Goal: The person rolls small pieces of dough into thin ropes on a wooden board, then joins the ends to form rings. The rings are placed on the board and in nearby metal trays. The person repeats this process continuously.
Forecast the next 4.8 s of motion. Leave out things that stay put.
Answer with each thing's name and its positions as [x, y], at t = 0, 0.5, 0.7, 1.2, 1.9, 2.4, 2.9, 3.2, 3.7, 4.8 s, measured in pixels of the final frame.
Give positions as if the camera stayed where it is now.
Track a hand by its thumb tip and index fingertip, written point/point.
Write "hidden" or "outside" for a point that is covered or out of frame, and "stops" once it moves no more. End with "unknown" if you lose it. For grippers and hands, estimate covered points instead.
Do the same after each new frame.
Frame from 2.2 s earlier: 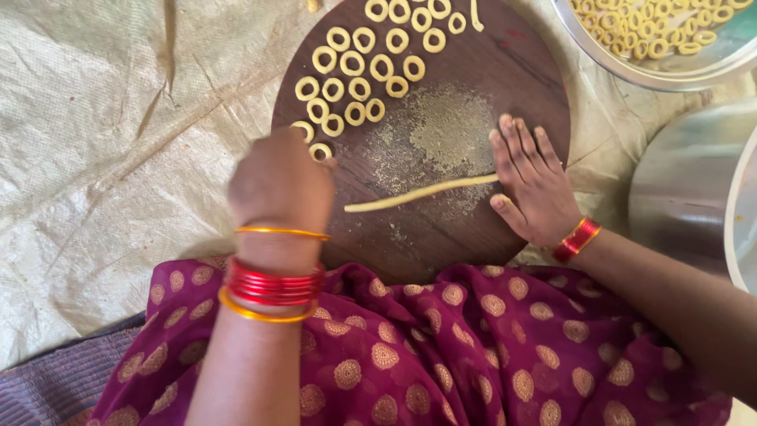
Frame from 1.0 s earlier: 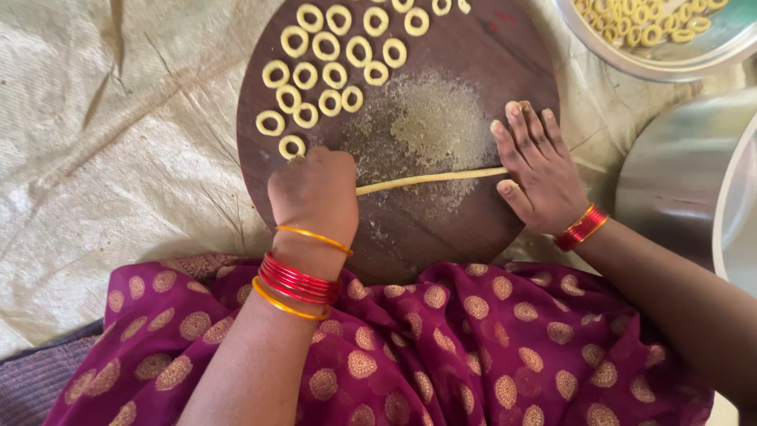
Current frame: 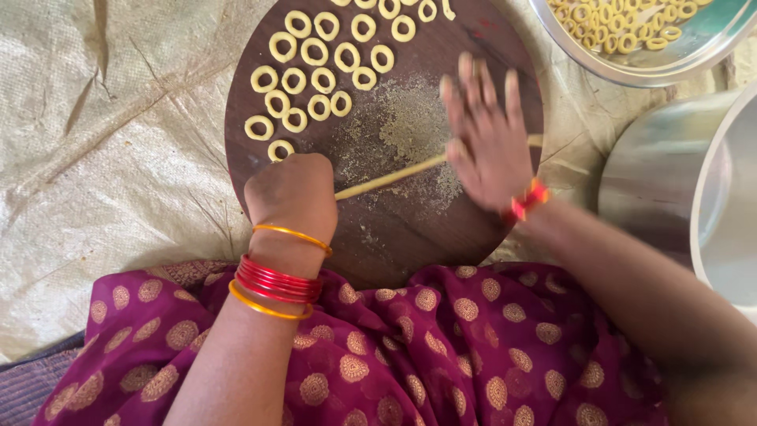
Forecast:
long dough rope: [431, 162] [427, 170] [430, 163] [428, 181] [423, 196] [403, 209] [411, 172] [404, 188] [394, 213] [396, 205]
left hand: [313, 188]/[316, 188] [316, 185]/[320, 185] [319, 188]/[322, 186] [321, 182]/[326, 183] [276, 131]/[256, 133] [234, 102]/[205, 106] [223, 85]/[186, 94] [211, 88]/[179, 84] [197, 91]/[189, 88] [216, 95]/[208, 95]
right hand: [449, 145]/[451, 81] [474, 196]/[476, 123] [413, 170]/[411, 103] [432, 227]/[425, 156] [361, 223]/[361, 153] [357, 245]/[361, 167] [305, 190]/[313, 130] [291, 187]/[295, 121] [299, 257]/[292, 202] [264, 262]/[257, 203]

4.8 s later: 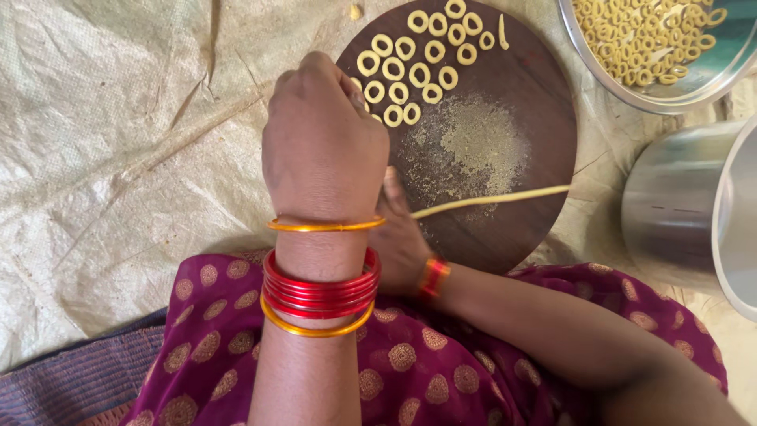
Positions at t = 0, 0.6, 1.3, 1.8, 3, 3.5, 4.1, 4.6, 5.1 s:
long dough rope: [461, 202] [471, 189] [477, 207] [465, 153] [468, 178] [469, 171] [471, 150] [457, 156] [470, 157]
left hand: [350, 95]/[342, 95] [352, 94]/[344, 93] [357, 101]/[347, 103] [350, 107]/[344, 109] [358, 114]/[349, 122] [349, 121]/[345, 126] [346, 122]/[341, 127] [342, 121]/[338, 128] [342, 113]/[334, 126]
right hand: [335, 255]/[328, 200] [376, 196]/[377, 156] [409, 209]/[415, 149] [441, 107]/[460, 50] [510, 171]/[522, 122] [517, 192]/[530, 141] [539, 140]/[555, 86] [548, 82]/[560, 26] [526, 183]/[544, 118]

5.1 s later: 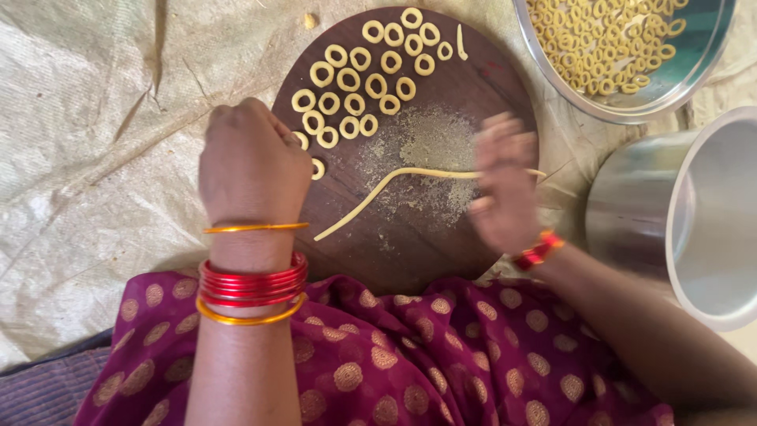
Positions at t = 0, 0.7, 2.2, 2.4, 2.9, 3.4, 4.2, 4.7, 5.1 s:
long dough rope: [420, 172] [418, 192] [415, 185] [418, 175] [460, 189] [496, 167] [529, 168] [544, 169] [523, 199]
left hand: [280, 136]/[273, 148] [284, 140]/[258, 130] [275, 133]/[255, 116] [274, 127]/[249, 114] [329, 160]/[295, 147] [340, 204]/[336, 192] [433, 175]/[427, 180] [457, 177]/[447, 180] [446, 189]/[444, 185]
right hand: [473, 197]/[488, 132] [435, 224]/[440, 154] [306, 272]/[285, 221] [262, 216]/[253, 173] [445, 245]/[440, 202] [493, 166]/[482, 154] [463, 177]/[457, 162] [469, 169]/[465, 151] [445, 199]/[440, 182]

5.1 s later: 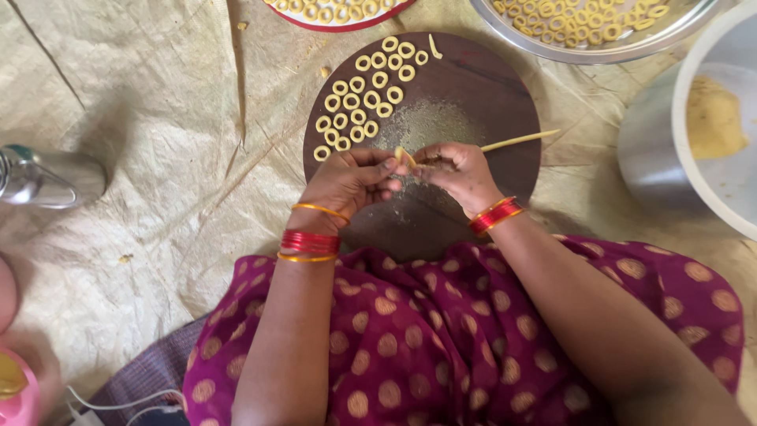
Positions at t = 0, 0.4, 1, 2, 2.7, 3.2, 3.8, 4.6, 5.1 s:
long dough rope: [455, 156] [463, 178] [470, 186] [452, 200] [425, 234] [468, 194] [488, 173] [471, 162] [474, 159]
small dough ring: hidden hidden hidden hidden [382, 211] [379, 180] [350, 145] [370, 143] hidden
left hand: [390, 160]/[399, 159] [387, 166]/[388, 160] [398, 184]/[391, 174] [398, 202]/[399, 193] [395, 208]/[394, 204] [380, 180]/[379, 178] [359, 143]/[350, 146] [359, 150]/[362, 150] [393, 154]/[392, 147]
right hand: [418, 173]/[415, 160] [410, 188]/[410, 175] [411, 191]/[409, 180] [424, 188]/[419, 186] [423, 183]/[418, 192] [448, 169]/[440, 177] [452, 138]/[438, 149] [448, 137]/[434, 145] [440, 166]/[422, 154]

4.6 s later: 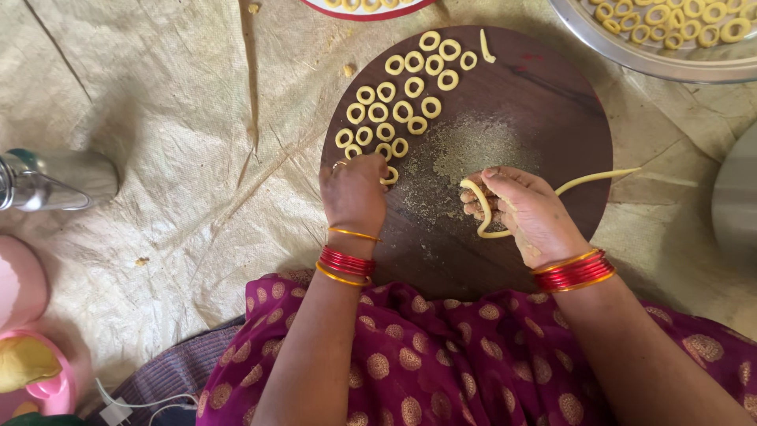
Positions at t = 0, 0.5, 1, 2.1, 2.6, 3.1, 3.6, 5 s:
long dough rope: [520, 222] [524, 218] [523, 218] [528, 207] [539, 196] [537, 197] [536, 194] [559, 195]
small dough ring: [388, 175] hidden hidden [366, 168] stops
small dough ring: hidden hidden hidden hidden hidden hidden [459, 162] [479, 170]
left hand: [376, 177]/[380, 176] [416, 188]/[416, 180] [445, 192]/[444, 175] [465, 198]/[467, 201] [469, 202]/[476, 202] [448, 179]/[462, 179] [452, 171]/[459, 164] [474, 178]/[472, 167]
right hand: [489, 173]/[470, 181] [477, 210]/[453, 191] [479, 205]/[461, 193] [501, 173]/[506, 140] [500, 179]/[485, 166] [488, 184]/[477, 172] [483, 191]/[481, 176] [496, 185]/[488, 183]

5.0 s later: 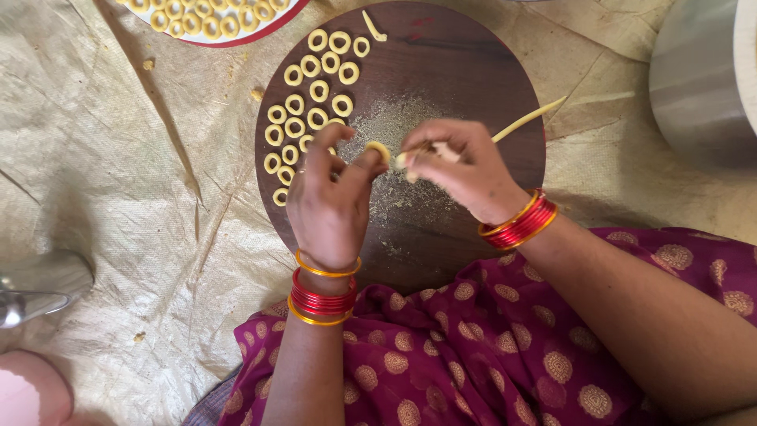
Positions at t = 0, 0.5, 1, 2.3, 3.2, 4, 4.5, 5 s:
long dough rope: [473, 148] [471, 147] [470, 147] [469, 151] [456, 137] [448, 151] [436, 162] [437, 160]
small dough ring: [376, 155] [377, 161] [381, 166] hidden [335, 172] hidden hidden hidden
left hand: [380, 163]/[372, 154] [375, 173]/[379, 159] [372, 172]/[381, 170] [402, 168]/[369, 139] [385, 182]/[390, 180] [365, 175]/[371, 159] [370, 167]/[366, 143] [374, 167]/[374, 148]
right hand: [408, 161]/[402, 161] [409, 143]/[401, 145] [408, 151]/[400, 151] [429, 123]/[386, 157] [412, 152]/[404, 130] [402, 168]/[393, 149] [390, 172]/[384, 156] [391, 171]/[382, 161]

